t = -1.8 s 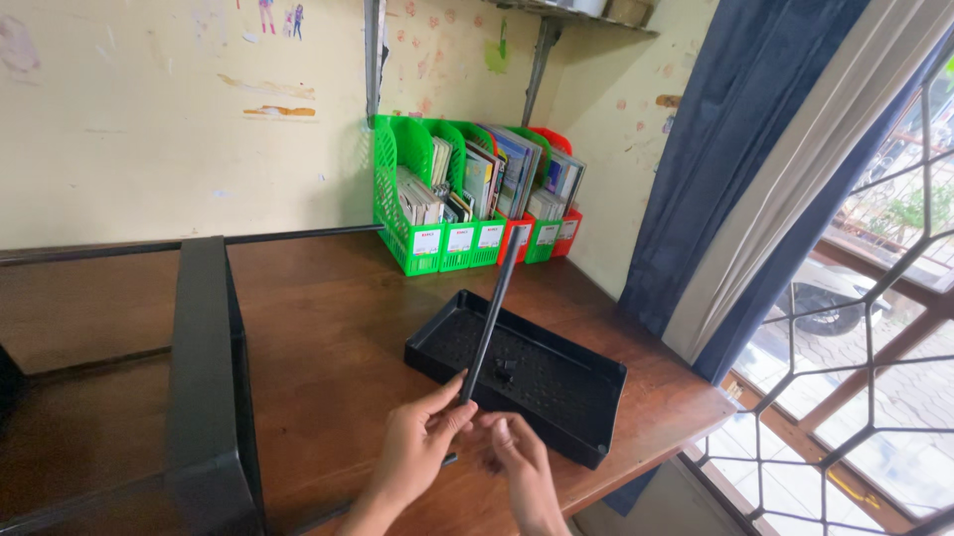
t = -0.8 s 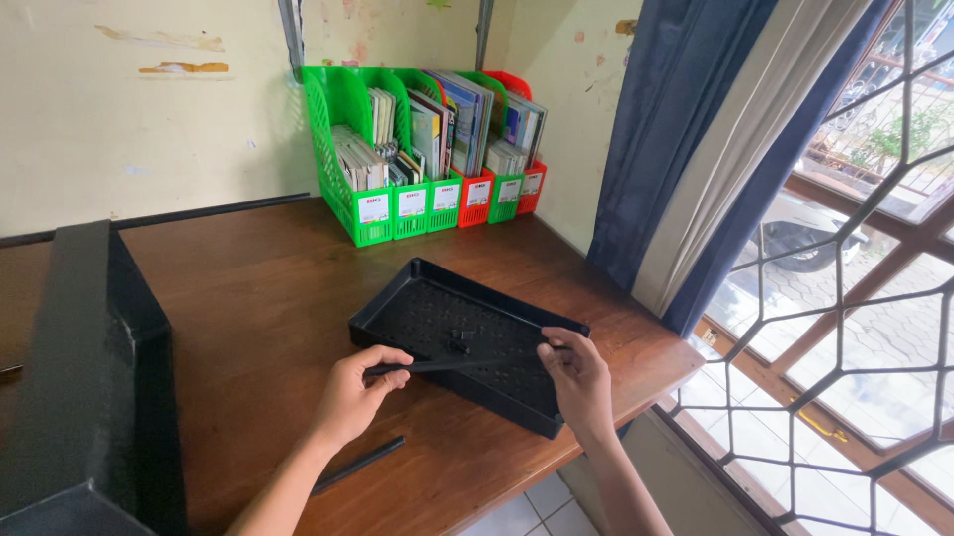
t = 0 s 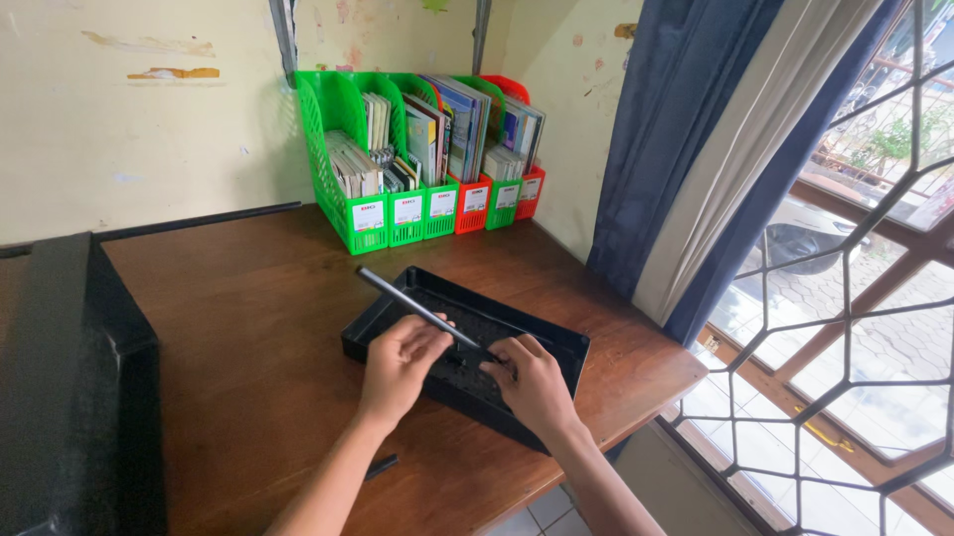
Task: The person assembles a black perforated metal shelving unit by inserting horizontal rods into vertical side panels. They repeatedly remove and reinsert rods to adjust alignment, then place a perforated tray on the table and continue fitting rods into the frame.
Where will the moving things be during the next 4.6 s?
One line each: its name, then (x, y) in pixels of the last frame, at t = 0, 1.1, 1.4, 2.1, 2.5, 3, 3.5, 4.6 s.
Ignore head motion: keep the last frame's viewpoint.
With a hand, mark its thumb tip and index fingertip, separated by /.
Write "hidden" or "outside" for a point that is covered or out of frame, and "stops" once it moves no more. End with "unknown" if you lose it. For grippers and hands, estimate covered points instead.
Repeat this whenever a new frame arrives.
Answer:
black metal rod: (429, 317) (511, 297) (487, 307) (486, 306) (473, 315) (508, 329) stops
left hand: (445, 336)/(446, 319) (446, 314)/(466, 298) (428, 307)/(441, 297) (435, 305)/(438, 296) (415, 307)/(418, 302) (347, 353)/(350, 351) (124, 516)/(124, 505) outside
right hand: (484, 365)/(492, 349) (565, 298)/(578, 279) (533, 334)/(538, 320) (537, 331)/(535, 323) (524, 323)/(526, 319) (403, 370)/(404, 362) (174, 481)/(194, 451) outside

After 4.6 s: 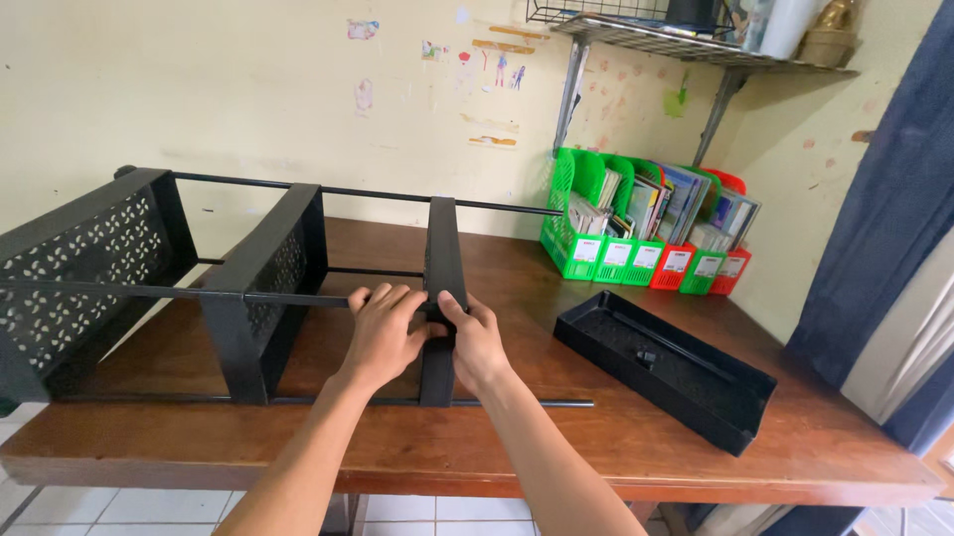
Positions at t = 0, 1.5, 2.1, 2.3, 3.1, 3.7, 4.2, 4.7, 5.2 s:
black metal rod: (508, 207) (600, 207) (587, 216) (587, 216) (584, 216) (588, 218) stops
black perforated shelving unit: (265, 290) (283, 282) (262, 276) stops
left hand: (433, 325)/(424, 298) (432, 401)/(443, 387) (454, 331)/(446, 312) (472, 267)/(467, 234) (485, 238)/(485, 190) (494, 240)/(486, 190) (489, 244)/(489, 192) stops
right hand: (446, 291)/(433, 294) (459, 389)/(463, 379) (496, 317)/(510, 291) (517, 255)/(525, 228) (498, 208)/(504, 197) (503, 210)/(515, 206) (497, 201)/(511, 212) (498, 206)/(512, 219) (488, 202)/(500, 210)

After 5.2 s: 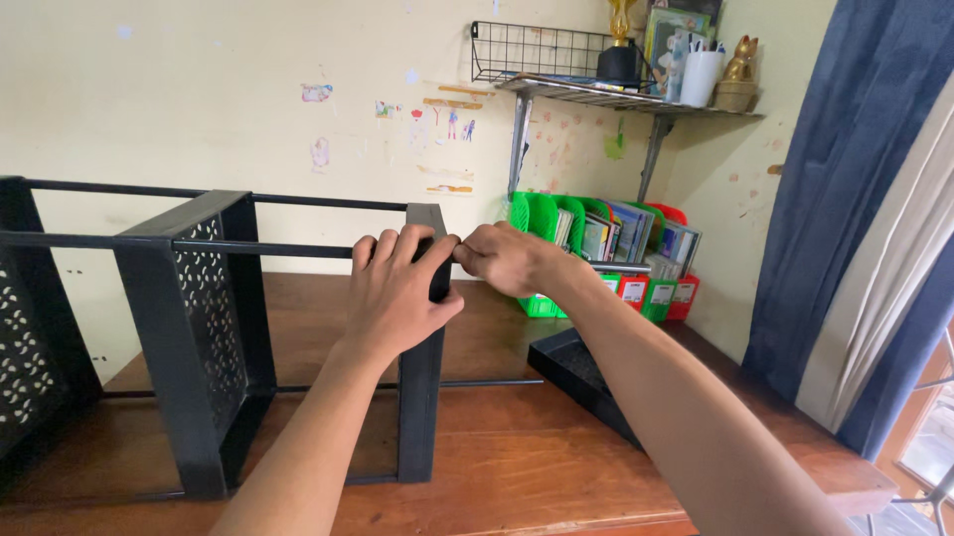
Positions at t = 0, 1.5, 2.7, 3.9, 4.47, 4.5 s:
black metal rod: (553, 264) (542, 253) (534, 251) (543, 253) stops
left hand: (453, 292)/(454, 239) (435, 281)/(442, 237) (447, 261)/(441, 242) stops
right hand: (452, 246)/(464, 255) (475, 265)/(518, 265) (558, 254)/(574, 260) (459, 252)/(466, 260) stops

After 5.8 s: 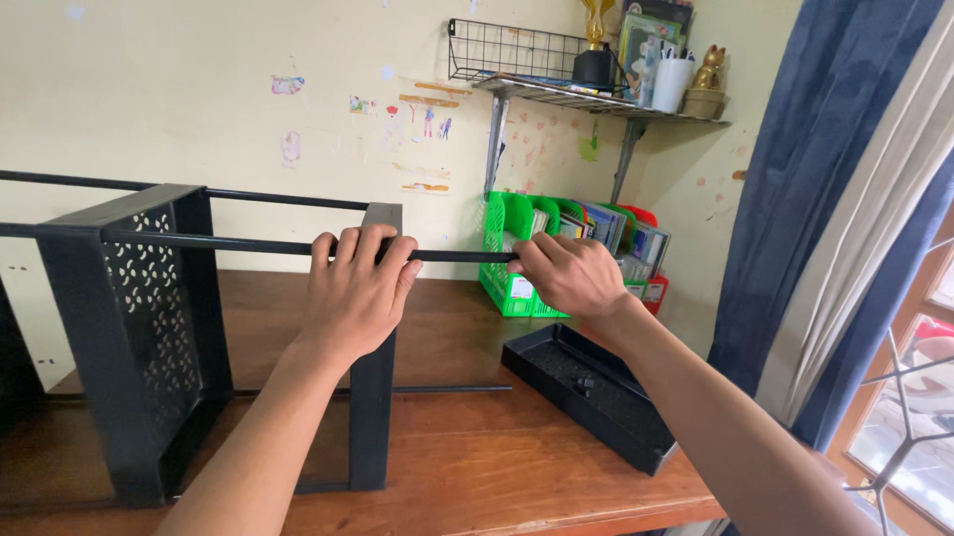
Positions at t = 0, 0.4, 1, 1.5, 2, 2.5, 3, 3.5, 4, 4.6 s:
black metal rod: (507, 258) (502, 268) (508, 266) (494, 276) (470, 323) (423, 447) (420, 485) (420, 486) (416, 476) (423, 415)
left hand: (416, 262)/(409, 248) (417, 262)/(410, 246) (419, 266)/(413, 249) (404, 278)/(404, 260) (362, 337)/(359, 310) (332, 464)/(330, 442) (333, 513)/(332, 495) (334, 513)/(333, 493) (326, 501)/(328, 478) (323, 441)/(323, 414)
right hand: (510, 267)/(531, 252) (558, 273)/(564, 275) (574, 276)/(573, 259) (569, 296)/(565, 277) (545, 331)/(550, 310) (496, 449)/(503, 430) (487, 493)/(493, 469) (489, 487)/(500, 468) (491, 476)/(502, 460) (512, 419)/(514, 401)

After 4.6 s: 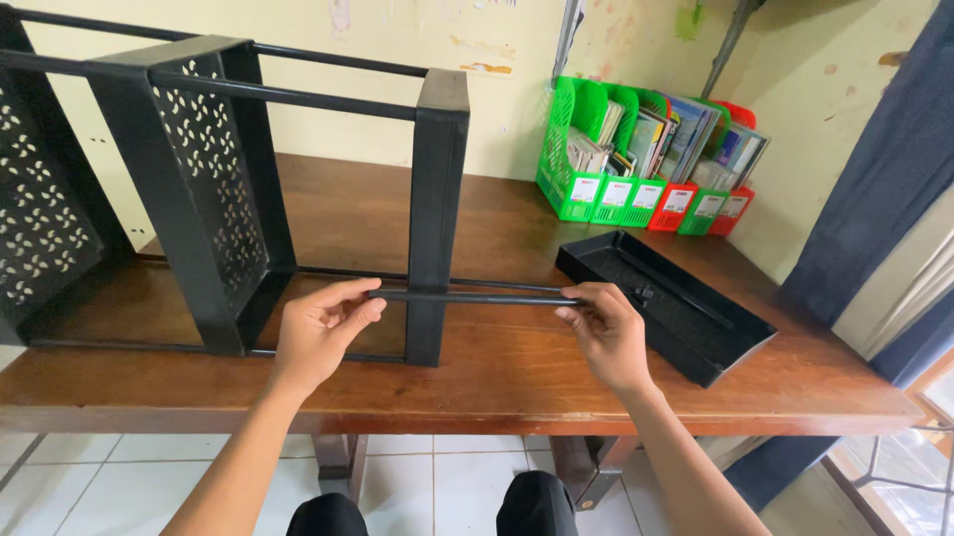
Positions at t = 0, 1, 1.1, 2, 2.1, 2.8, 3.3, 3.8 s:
black metal rod: (474, 298) (524, 224) (530, 229) (593, 204) (604, 207) (620, 257) (627, 245) (628, 233)
left hand: (379, 309)/(379, 286) (490, 196)/(460, 128) (498, 203)/(463, 136) (558, 272)/(561, 246) (556, 267)/(561, 242) (573, 272)/(571, 259) (590, 218)/(586, 215) (658, 246)/(652, 240)
right hand: (562, 311)/(566, 295) (571, 306)/(580, 286) (591, 310)/(591, 286) (590, 292)/(594, 273) (611, 272)/(613, 255) (737, 239)/(725, 238) (729, 285)/(718, 287) (694, 301)/(685, 308)

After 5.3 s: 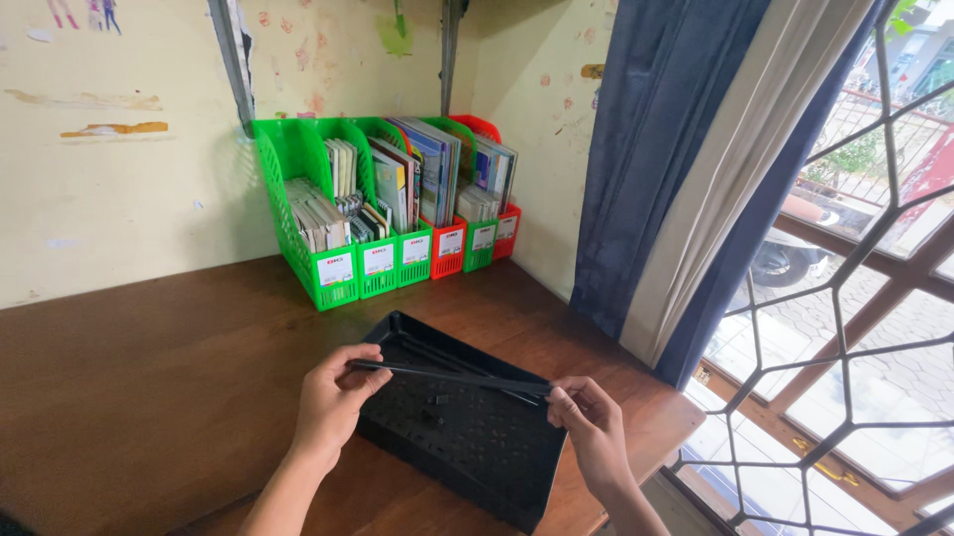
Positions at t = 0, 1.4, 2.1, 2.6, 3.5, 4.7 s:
black metal rod: (452, 378) (472, 367) (458, 368) (463, 369) (475, 402) (475, 402)
left hand: (387, 374)/(379, 350) (401, 368)/(423, 354) (412, 365)/(411, 341) (414, 366)/(418, 346) (376, 430)/(375, 412) outside
right hand: (557, 390)/(550, 391) (531, 373)/(535, 367) (508, 397)/(512, 387) (508, 395)/(518, 390) (414, 442)/(419, 436) outside

